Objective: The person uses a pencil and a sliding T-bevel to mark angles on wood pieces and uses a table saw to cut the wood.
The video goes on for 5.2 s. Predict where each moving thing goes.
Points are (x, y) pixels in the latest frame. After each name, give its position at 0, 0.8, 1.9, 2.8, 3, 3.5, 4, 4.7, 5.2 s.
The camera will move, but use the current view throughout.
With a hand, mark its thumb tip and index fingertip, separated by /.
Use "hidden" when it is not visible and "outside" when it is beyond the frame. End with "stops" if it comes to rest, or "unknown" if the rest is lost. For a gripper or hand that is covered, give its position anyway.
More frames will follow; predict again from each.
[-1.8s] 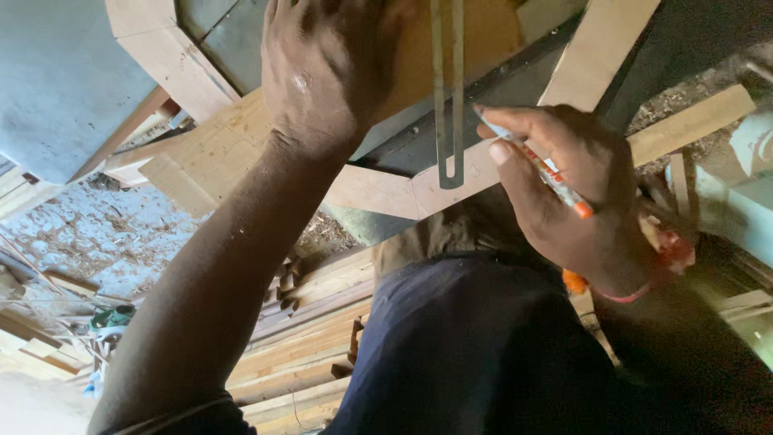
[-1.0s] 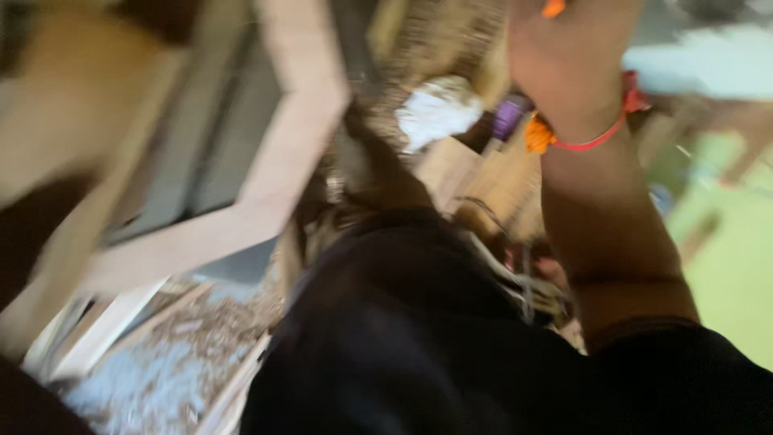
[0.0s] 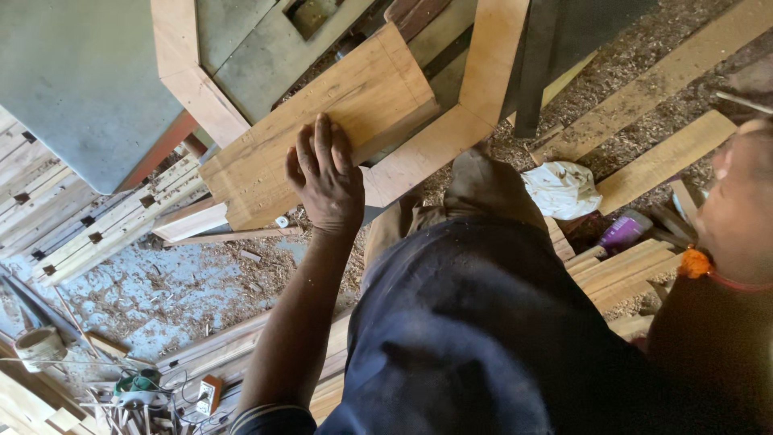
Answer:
thick wooden block with tapered ends: (316, 127) (328, 143) (361, 152) (386, 140) (382, 133) (397, 141) (398, 136) (398, 138) (388, 137)
white and orange pencil: hidden (545, 133) (555, 127) (493, 182) (510, 189) (559, 169) (573, 172) (539, 181) (499, 126)
sliding T-bevel with red handle: hidden (532, 39) (506, 28) stops
dark metal try square: (536, 63) (536, 63) (536, 63) (439, 87) (443, 86) (452, 99) (448, 102) (448, 99) (441, 88)
left hand: (339, 154)/(331, 124) (377, 156)/(334, 113) (392, 87)/(371, 42) (361, 85)/(343, 67) (376, 85)/(353, 67) (391, 95)/(362, 71) stops
right hand: (742, 154)/(728, 169) (546, 118)/(560, 64) (538, 119)/(579, 93) (479, 189)/(491, 145) (485, 193)/(502, 153) (541, 156)/(543, 127) (558, 154)/(543, 132) (521, 172)/(517, 145) (478, 116)/(472, 98)

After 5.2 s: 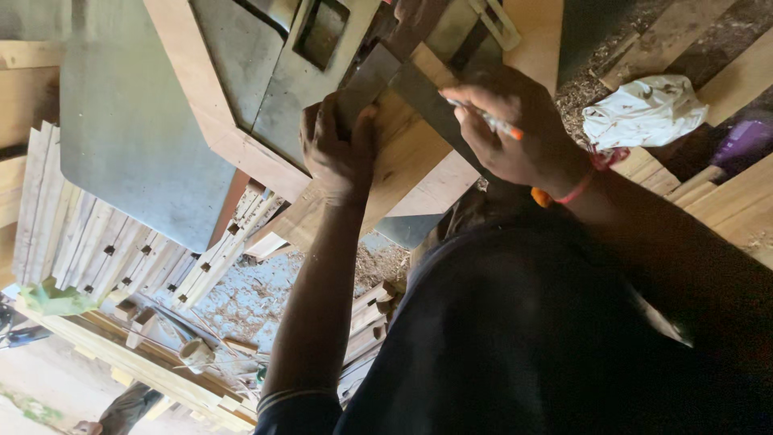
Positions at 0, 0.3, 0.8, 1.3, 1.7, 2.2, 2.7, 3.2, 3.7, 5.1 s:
thick wooden block with tapered ends: (378, 151) (373, 155) (372, 149) (373, 141) (334, 129) (363, 160) (362, 164) (377, 168) (355, 171) (348, 169)
white and orange pencil: (483, 116) (449, 73) (525, 158) (588, 104) (648, 38) (596, 8) outside (588, 10) (458, 22) (506, 154)
sliding T-bevel with red handle: (489, 14) (489, 14) (489, 14) (489, 14) (489, 14) (489, 14) (489, 14) (489, 14) hidden (410, 128)
dark metal try square: (417, 92) (416, 96) (421, 93) (546, 14) outside outside stops
left hand: (371, 109)/(337, 93) (369, 108)/(336, 94) (368, 106)/(335, 92) (424, 175)/(331, 107) (395, 146)/(323, 78) (416, 170)/(388, 149) (403, 176)/(339, 139) (402, 189)/(370, 164) (378, 178)/(344, 148) (441, 176)/(415, 144)
right hand: (459, 111)/(449, 95) (428, 73)/(423, 68) (495, 168)/(498, 130) (546, 110)/(568, 54) (607, 50)/(626, 6) (581, 17)/outside (559, 21)/outside (558, 21)/outside (446, 27)/outside (485, 140)/(460, 149)

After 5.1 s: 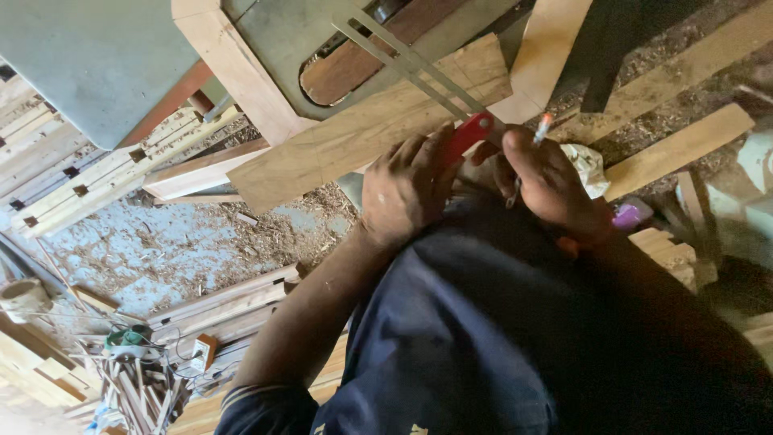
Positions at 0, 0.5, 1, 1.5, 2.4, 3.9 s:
thick wooden block with tapered ends: (368, 124) (380, 120) (385, 111) (391, 102) (381, 100) (352, 88)
white and orange pencil: (528, 160) (538, 144) (531, 144) (533, 140) (538, 143) (496, 73)
sliding T-bevel with red handle: (447, 103) (461, 91) (455, 83) (457, 79) (451, 76) (440, 65)
left hand: (463, 161)/(451, 120) (475, 169)/(447, 74) (470, 142)/(475, 96) (465, 143)/(471, 94) (462, 133)/(467, 90) (447, 132)/(466, 92)
right hand: (515, 139)/(480, 142) (510, 121)/(485, 140) (502, 123)/(483, 148) (502, 122)/(485, 155) (519, 130)/(505, 127) (475, 82)/(462, 45)

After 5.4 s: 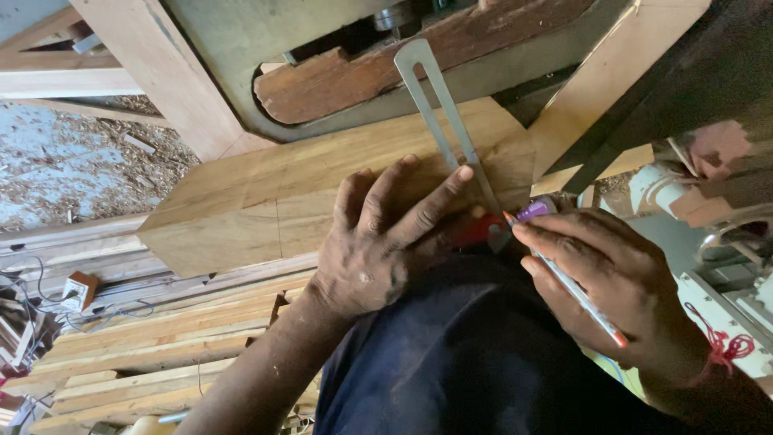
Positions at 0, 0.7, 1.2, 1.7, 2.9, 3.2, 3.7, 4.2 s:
thick wooden block with tapered ends: (338, 187) (348, 243) (401, 349) (384, 237) (394, 249) (388, 253) outside (416, 334)
white and orange pencil: (565, 280) (609, 307) (764, 368) (743, 164) (619, 32) (657, 155) (615, 319) (580, 311)
sliding T-bevel with red handle: (465, 169) (481, 212) (755, 393) (694, 129) (558, 24) (577, 90) stops
left hand: (450, 245)/(483, 208) (456, 262)/(472, 230) (611, 317)/(669, 301) (350, 272)/(248, 210) (420, 225)/(386, 171) (421, 226)/(390, 174) (448, 386)/(361, 257) (433, 284)/(422, 210)
right hand: (526, 264)/(519, 221) (568, 288)/(564, 252) (714, 344)/(691, 268) (705, 133)/(691, 113) (608, 16)/outside (639, 123)/(615, 116) (560, 346)/(597, 254) (508, 321)/(535, 266)

